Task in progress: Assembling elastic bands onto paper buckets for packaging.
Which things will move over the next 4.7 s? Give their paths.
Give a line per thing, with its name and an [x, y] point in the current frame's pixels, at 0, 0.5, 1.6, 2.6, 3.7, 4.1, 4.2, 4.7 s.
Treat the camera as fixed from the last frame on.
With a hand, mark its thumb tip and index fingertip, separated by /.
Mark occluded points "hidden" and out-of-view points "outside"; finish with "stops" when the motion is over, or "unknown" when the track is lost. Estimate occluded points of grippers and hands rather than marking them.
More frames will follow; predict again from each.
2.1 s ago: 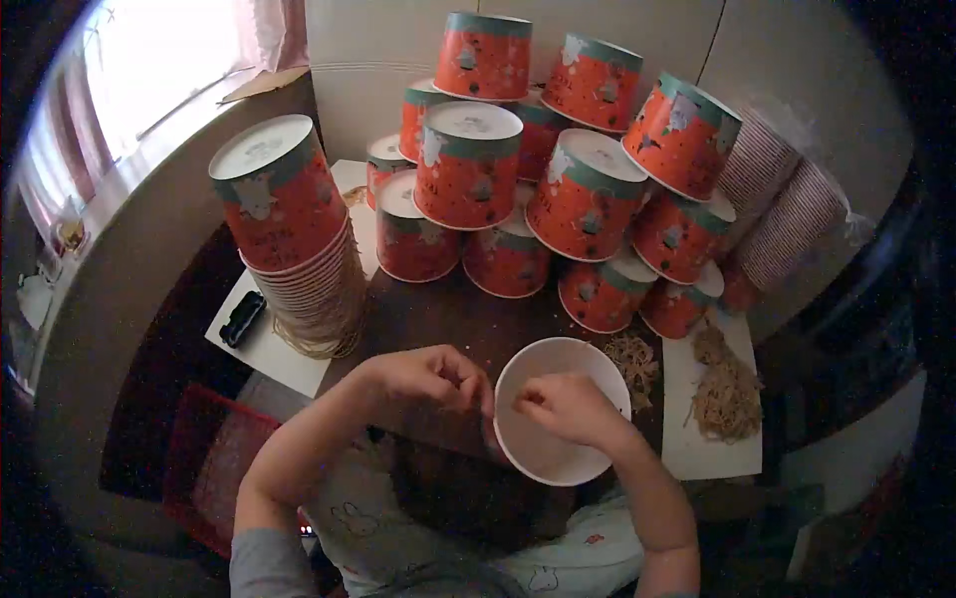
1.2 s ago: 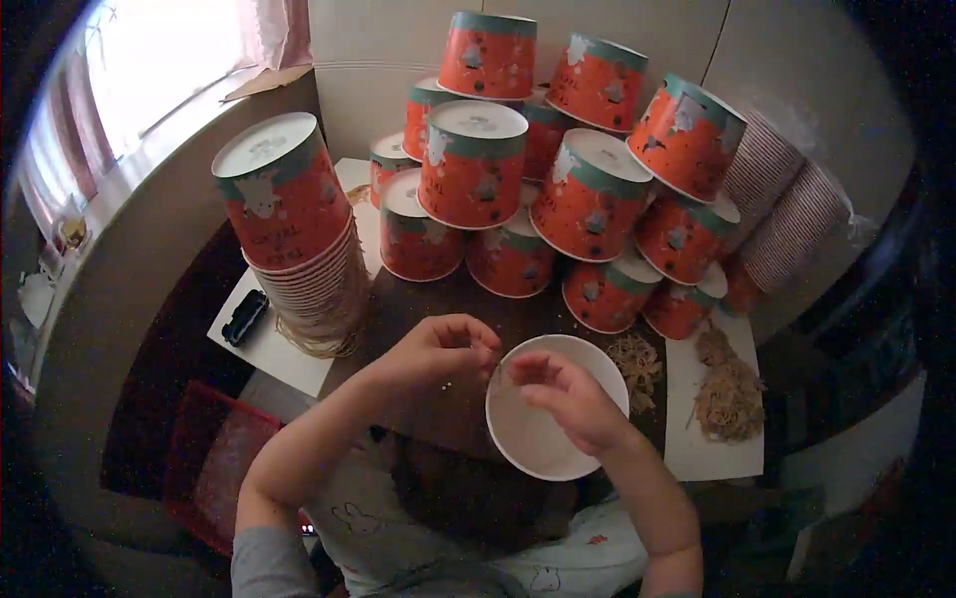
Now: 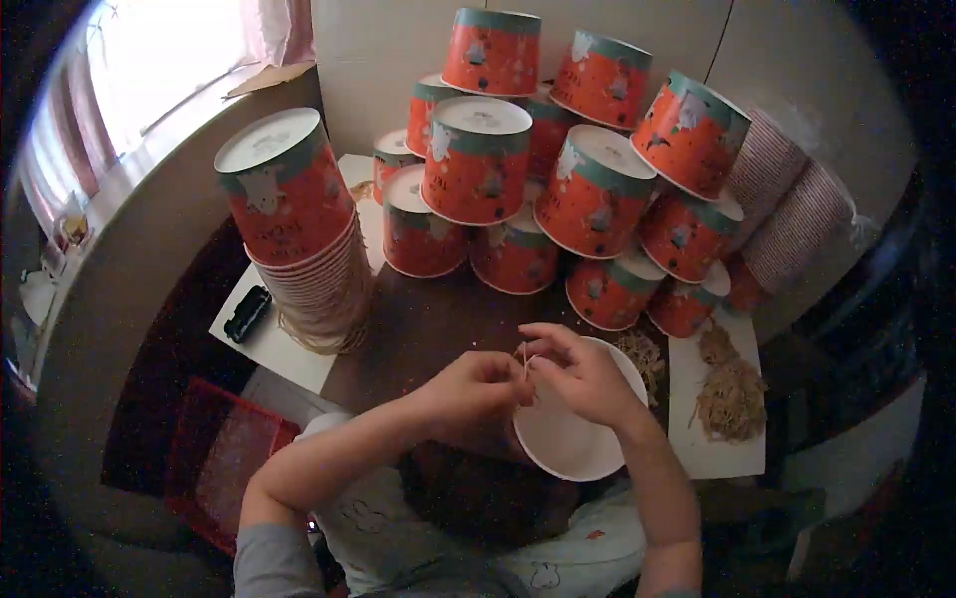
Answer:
thin tan elastic string: [526, 366] [507, 396] [504, 397] [504, 396] [501, 391] [504, 393] [507, 395] [509, 404]
left hand: [532, 396]/[527, 396] [519, 379]/[517, 380] [510, 384]/[510, 376] [496, 402]/[505, 392] [502, 391]/[514, 395] [506, 395]/[510, 403] stops
right hand: [534, 364]/[521, 334] [536, 388]/[542, 371] [517, 398]/[524, 377] [515, 394]/[529, 375] [516, 407]/[515, 387] [520, 402]/[523, 391] [522, 401]/[525, 390] [525, 396]/[526, 389]

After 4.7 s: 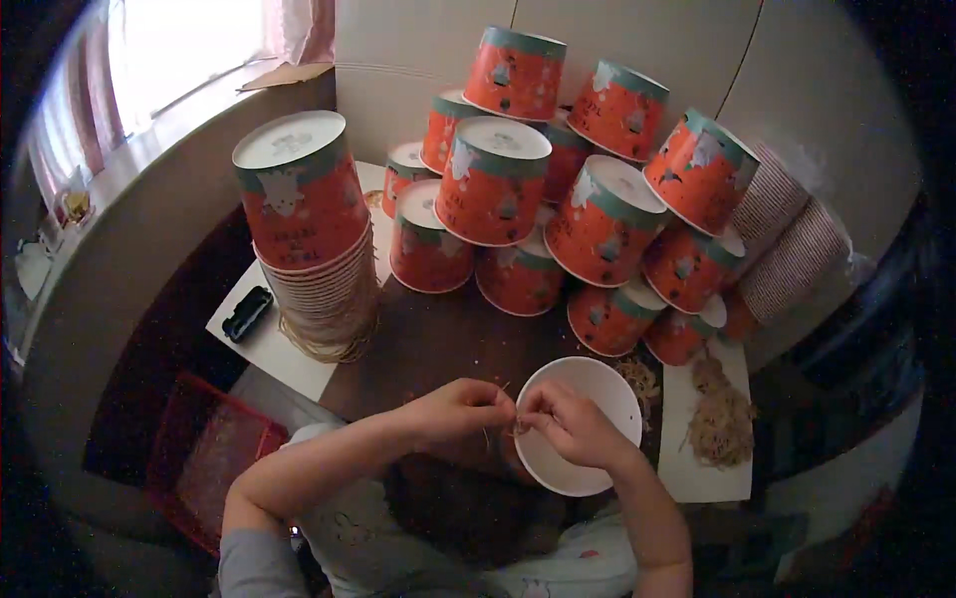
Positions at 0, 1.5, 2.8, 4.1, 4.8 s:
orange paper bucket with white interior: [577, 428] [577, 424] [563, 421] stops

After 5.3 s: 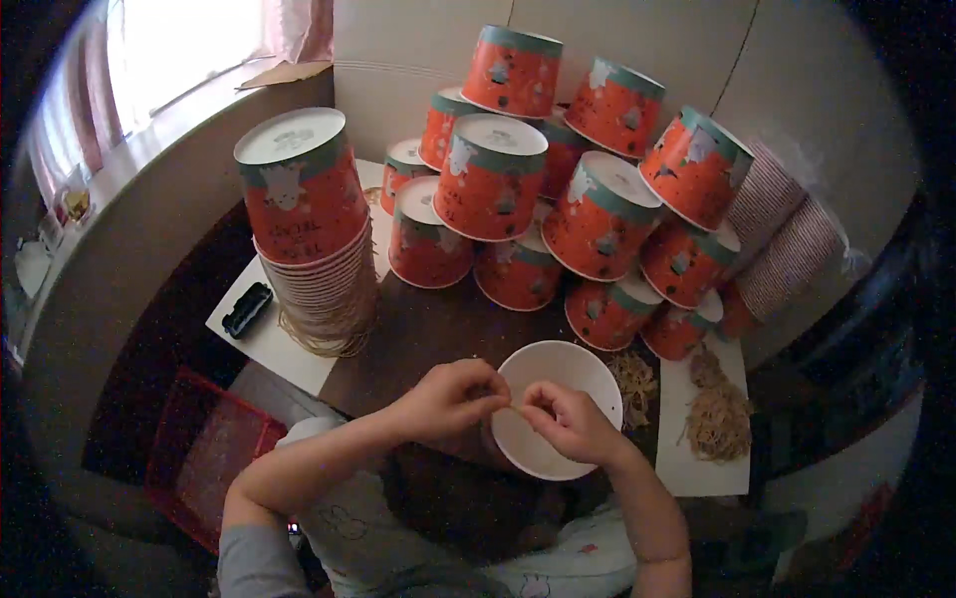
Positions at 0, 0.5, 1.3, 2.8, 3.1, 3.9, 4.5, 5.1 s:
left hand: [501, 403]/[501, 398] [503, 409]/[504, 401] [507, 419]/[504, 412] stops

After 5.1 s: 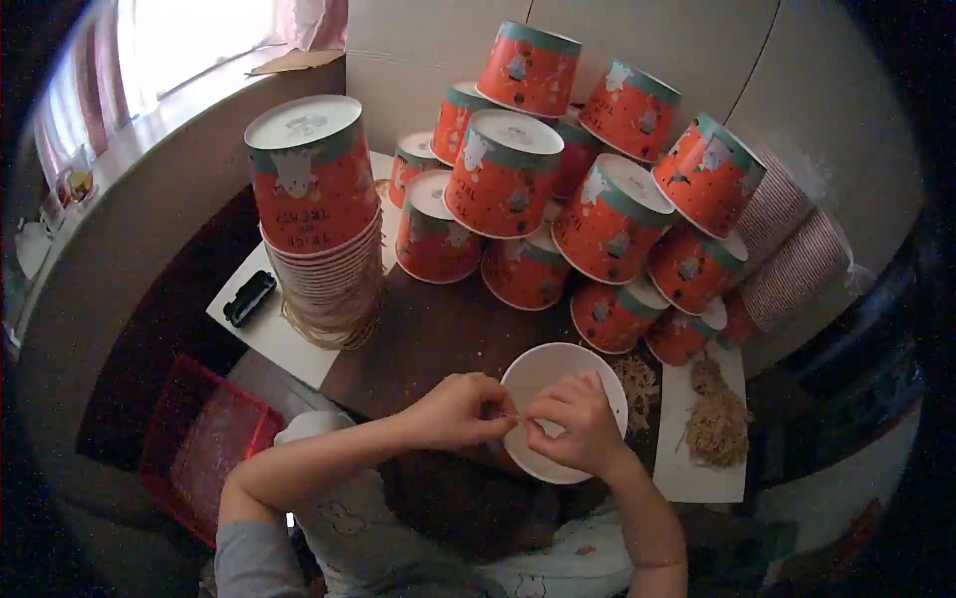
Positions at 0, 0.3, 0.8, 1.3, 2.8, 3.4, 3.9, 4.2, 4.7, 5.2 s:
orange paper bucket with white interior: [562, 414] [564, 414] [566, 414] [565, 413] [566, 417] [568, 418] [564, 425] [564, 422] [543, 389] [550, 383]
thin tan elastic string: [521, 417] [521, 418] [521, 420] [523, 419] [541, 398] [548, 420] [663, 419] [673, 413] [712, 383] [684, 367]
left hand: [511, 424]/[509, 415] [511, 425]/[507, 415] [511, 426]/[507, 415] [512, 426]/[509, 415] [510, 411]/[510, 404] [516, 421]/[517, 411] [503, 439]/[502, 430] [497, 441]/[499, 434] [481, 366]/[488, 356] [526, 461]/[543, 442]
right hand: [533, 423]/[538, 417] [535, 421]/[539, 415] [532, 423]/[537, 417] [537, 423]/[540, 417] [576, 396]/[569, 401] [572, 414]/[568, 420] [735, 409]/[704, 423] [759, 377]/[741, 386] [821, 387]/[804, 401] [742, 350]/[729, 357]

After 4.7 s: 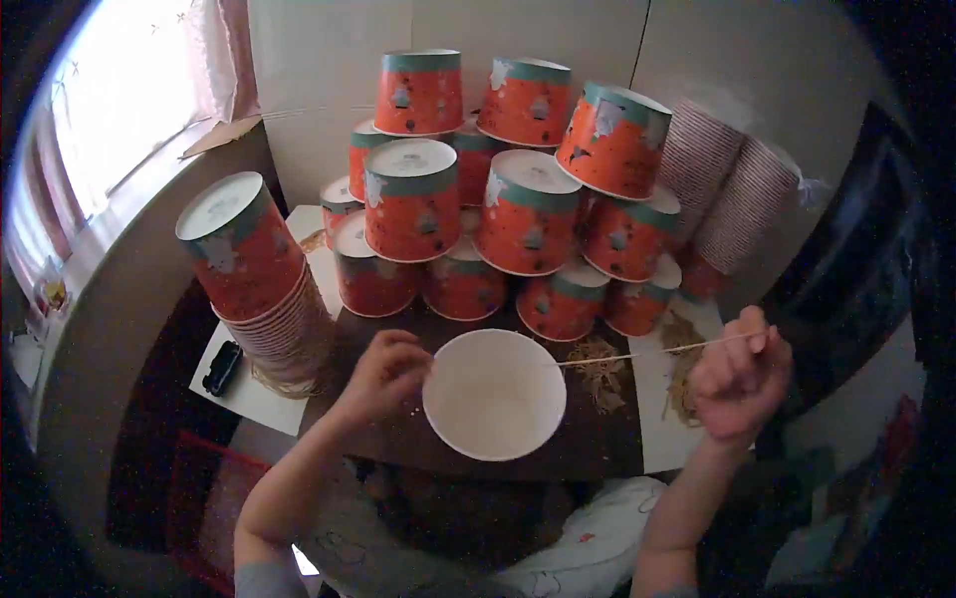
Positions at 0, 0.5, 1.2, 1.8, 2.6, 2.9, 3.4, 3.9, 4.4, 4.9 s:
orange paper bucket with white interior: [494, 395] [497, 387] [530, 387] [531, 386] [535, 383] stops
thin tan elastic string: [642, 354] [602, 347] [561, 339] [528, 381] [506, 422] [526, 399] [528, 391] [530, 389] [515, 425] [514, 425]
left hand: [429, 386]/[434, 375] [493, 466]/[504, 445] [519, 448]/[519, 421] [492, 425]/[489, 418] [486, 437]/[484, 430] [485, 447]/[482, 437] [490, 461]/[495, 446] [500, 454]/[497, 442] [485, 450]/[485, 443] [502, 431]/[507, 426]
right hand: [776, 327]/[758, 348] [667, 313]/[652, 324] [561, 350]/[553, 358] [552, 371]/[558, 355] [509, 424]/[510, 412] [523, 427]/[523, 421] [520, 434]/[520, 428] [517, 437]/[517, 431] [524, 424]/[521, 415] [532, 420]/[525, 416]

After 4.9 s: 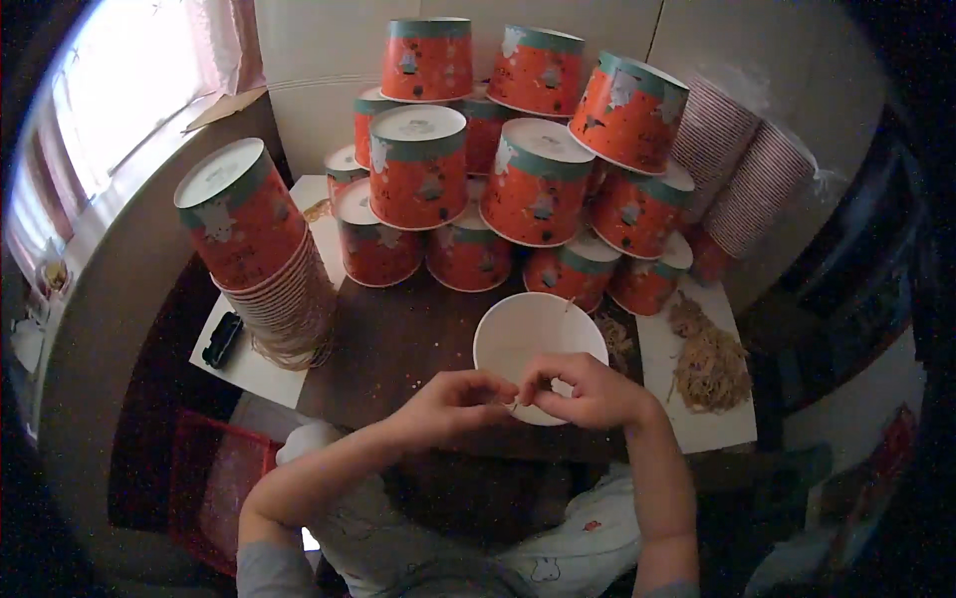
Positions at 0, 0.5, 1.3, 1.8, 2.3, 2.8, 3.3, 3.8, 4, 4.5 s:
thin tan elastic string: [514, 401] [509, 393] [511, 386] [507, 390] [505, 392] [494, 411] [489, 398] stops
left hand: [501, 407]/[507, 402] [505, 407]/[506, 406] [502, 395]/[499, 390] [498, 392]/[499, 389] [500, 395]/[502, 394] [492, 394]/[488, 388] [487, 406]/[474, 376] [486, 402]/[470, 373] [479, 399]/[470, 372] [472, 409]/[465, 395]
right hand: [534, 396]/[526, 392] [529, 402]/[524, 388] [527, 389]/[520, 374] [538, 397]/[520, 392] [522, 394]/[519, 382] [507, 426]/[512, 418] [500, 406]/[496, 372] [498, 411]/[494, 386] [498, 405]/[499, 381] [495, 398]/[505, 376]

